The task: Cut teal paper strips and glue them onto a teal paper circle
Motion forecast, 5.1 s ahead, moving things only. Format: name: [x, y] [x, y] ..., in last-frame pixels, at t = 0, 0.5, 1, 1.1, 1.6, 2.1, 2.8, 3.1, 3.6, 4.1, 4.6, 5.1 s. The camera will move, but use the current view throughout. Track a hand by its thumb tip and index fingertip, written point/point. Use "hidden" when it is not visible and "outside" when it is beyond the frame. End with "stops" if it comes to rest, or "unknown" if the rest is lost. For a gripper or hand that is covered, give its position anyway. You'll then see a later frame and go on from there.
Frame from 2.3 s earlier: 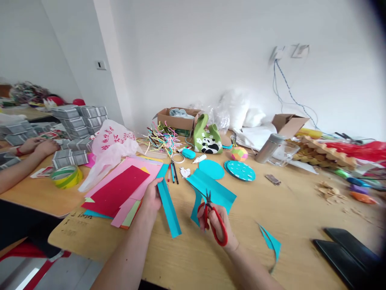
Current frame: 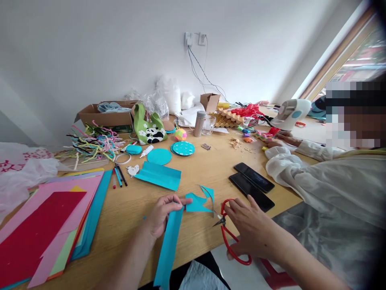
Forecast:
red-handled scissors: [228, 227] [244, 201] [239, 195] [232, 207] [221, 205] [158, 232] [164, 204] [158, 181] [150, 224] [193, 186] [166, 181] [165, 180]
creased teal paper strip: [169, 244] [194, 227] [197, 241] [196, 243] [158, 255] [95, 266] [141, 203] [133, 188] [127, 175] [114, 171] [147, 180] [148, 192]
large curved teal paper offcut: [198, 204] [212, 204] [243, 223] [241, 224] [234, 224] [195, 182] stops
small teal paper sliver: [145, 217] [145, 217] [145, 217] [145, 217] [145, 217] [145, 217] [145, 217] [145, 217] [146, 219] [202, 202] [199, 197] [199, 197]
left hand: [183, 207]/[179, 206] [190, 192]/[188, 193] [196, 203]/[193, 204] [197, 206]/[193, 205] [158, 216]/[158, 219] [84, 216]/[81, 216] [121, 183]/[120, 184] [119, 181]/[117, 179] [112, 181]/[108, 182] [98, 179]/[99, 179] [132, 186]/[135, 185] [151, 202]/[152, 197]
right hand: [226, 253]/[223, 213] [239, 199]/[243, 201] [229, 194]/[234, 196] [229, 210]/[230, 208] [219, 205]/[219, 208] [163, 232]/[159, 235] [151, 211]/[159, 203] [145, 188]/[155, 183] [153, 223]/[146, 224] [186, 186]/[188, 188] [156, 179]/[163, 181] [153, 179]/[162, 179]

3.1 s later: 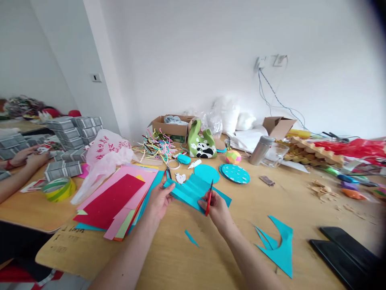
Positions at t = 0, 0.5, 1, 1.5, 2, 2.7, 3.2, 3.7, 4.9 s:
red-handled scissors: [209, 200] [197, 243] [253, 225] [218, 204] [219, 202] [220, 200] [192, 217] [197, 211] [192, 224]
creased teal paper strip: [186, 196] [180, 181] [173, 173] [197, 193] [197, 206] [195, 213] [161, 183] [174, 191] hidden
small teal paper sliver: [191, 238] [190, 234] [262, 254] [256, 244] stops
left hand: [177, 184]/[174, 181] [169, 181]/[164, 181] [162, 175]/[160, 176] [184, 193]/[185, 193] [200, 218]/[199, 214] [201, 219]/[200, 220] [164, 179]/[165, 178] [178, 188]/[178, 189] unknown
right hand: [197, 201]/[205, 200] [199, 244]/[193, 241] [243, 221]/[246, 225] [207, 196]/[214, 201] [206, 196]/[214, 199] [211, 192]/[214, 195] [180, 207]/[189, 219] [185, 205]/[190, 211] [179, 215]/[187, 235]

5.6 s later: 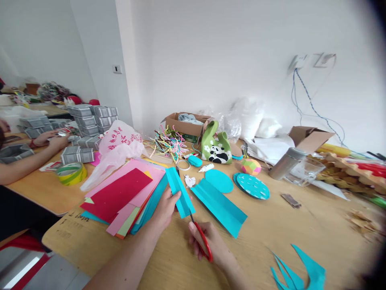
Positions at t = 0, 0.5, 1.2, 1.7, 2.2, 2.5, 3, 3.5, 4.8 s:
creased teal paper strip: [180, 193] [180, 193] [180, 193] [181, 194] [182, 195] [182, 195] [185, 197] [185, 199] [182, 207]
left hand: [183, 191]/[183, 187] [184, 191]/[183, 187] [185, 191]/[184, 189] [185, 192]/[184, 188] [186, 193]/[185, 186] [187, 194]/[185, 188] [189, 195]/[189, 195] [191, 198]/[190, 195] [186, 194]/[184, 186]

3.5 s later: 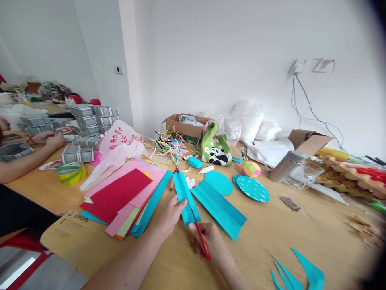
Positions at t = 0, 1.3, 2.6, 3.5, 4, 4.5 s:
creased teal paper strip: [185, 200] [182, 208] [185, 213] [184, 216] [186, 220] [186, 220]
narrow teal paper strip: [194, 208] [192, 212] [193, 213] [193, 215] stops
left hand: [191, 199]/[190, 196] [187, 195]/[184, 187] [189, 197]/[187, 202] stops
right hand: [188, 222]/[194, 243] [185, 224]/[191, 247] [186, 224]/[192, 249] [185, 224]/[196, 253] stops

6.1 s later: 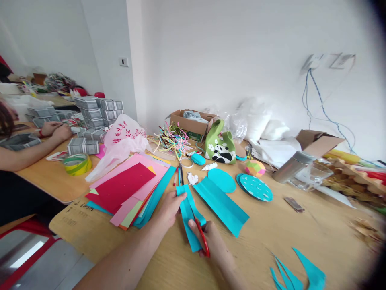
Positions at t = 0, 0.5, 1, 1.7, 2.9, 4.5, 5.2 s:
creased teal paper strip: [189, 219] [191, 223] [192, 226] [192, 230] hidden [196, 241] [195, 244]
narrow teal paper strip: [198, 214] [201, 216] [202, 218] [202, 220] hidden [208, 224] [208, 225]
right hand: [185, 222]/[200, 248] [187, 221]/[203, 236] stops

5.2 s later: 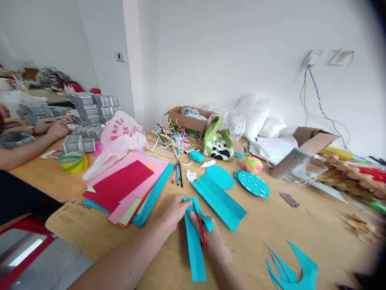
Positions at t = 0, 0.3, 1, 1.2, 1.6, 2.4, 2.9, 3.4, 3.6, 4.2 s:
red-handled scissors: [201, 226] [201, 226] [200, 226] [202, 224] [211, 221] [206, 225] stops
creased teal paper strip: [194, 240] [194, 241] [191, 239] [188, 235] [193, 238] [182, 238] [182, 239] stops
narrow teal paper strip: [206, 221] [206, 221] [211, 206] stops
left hand: [195, 202]/[194, 204] [194, 203]/[194, 205] [193, 201]/[194, 203] [191, 198]/[191, 201] [194, 197]/[193, 196] [196, 199]/[198, 197] [197, 200]/[199, 198] stops
right hand: [189, 213]/[200, 229] [189, 213]/[199, 229] [189, 211]/[195, 234] [190, 210]/[197, 231] [200, 206]/[201, 221] [192, 211]/[199, 232] [192, 210]/[199, 232] [196, 208]/[197, 233] stops

